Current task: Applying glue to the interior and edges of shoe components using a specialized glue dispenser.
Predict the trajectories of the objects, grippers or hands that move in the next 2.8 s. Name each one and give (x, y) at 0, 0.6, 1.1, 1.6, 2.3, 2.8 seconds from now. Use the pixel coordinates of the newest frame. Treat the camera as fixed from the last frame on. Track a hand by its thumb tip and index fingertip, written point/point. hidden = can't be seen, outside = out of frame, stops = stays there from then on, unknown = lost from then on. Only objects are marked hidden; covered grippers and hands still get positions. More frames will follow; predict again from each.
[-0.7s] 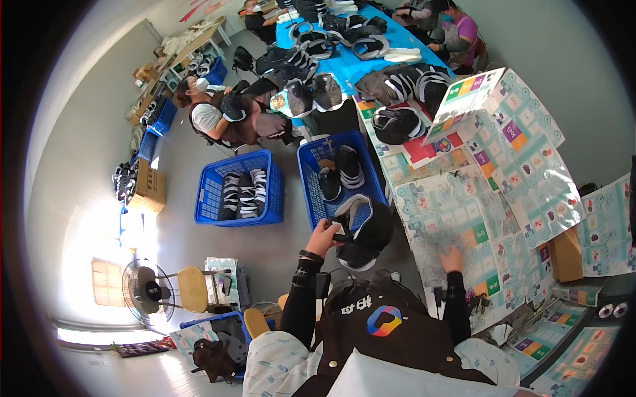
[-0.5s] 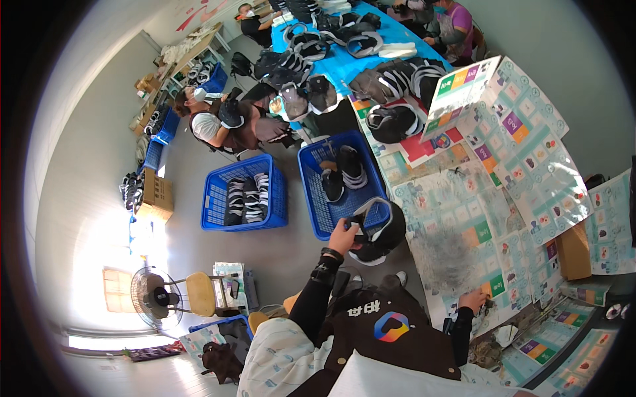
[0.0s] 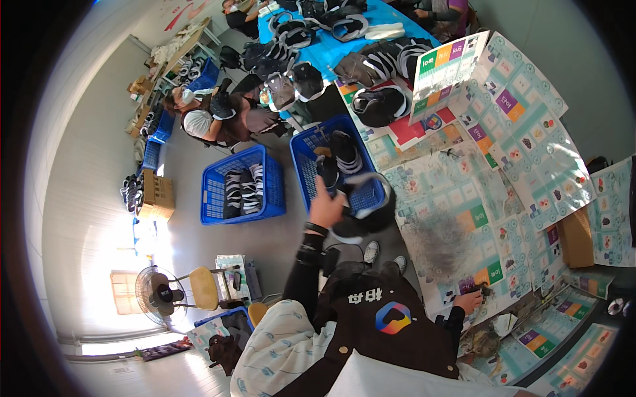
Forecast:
black shoe upper with gray lining: (365, 207) (326, 168) (451, 226) (454, 222) (456, 224) (465, 213)
glue spray gun with red handle: (482, 292) (474, 294) (487, 295) (490, 275) (484, 288) (487, 295)
left hand: (339, 194)/(315, 175) (307, 160)/(301, 154) (458, 201)/(448, 201) (462, 195)/(454, 198) (463, 198)/(454, 201) (467, 191)/(472, 187)
right hand: (465, 294)/(478, 290) (470, 291)/(476, 294) (473, 300)/(480, 294) (469, 275)/(475, 271) (463, 290)/(468, 282) (465, 295)/(471, 289)

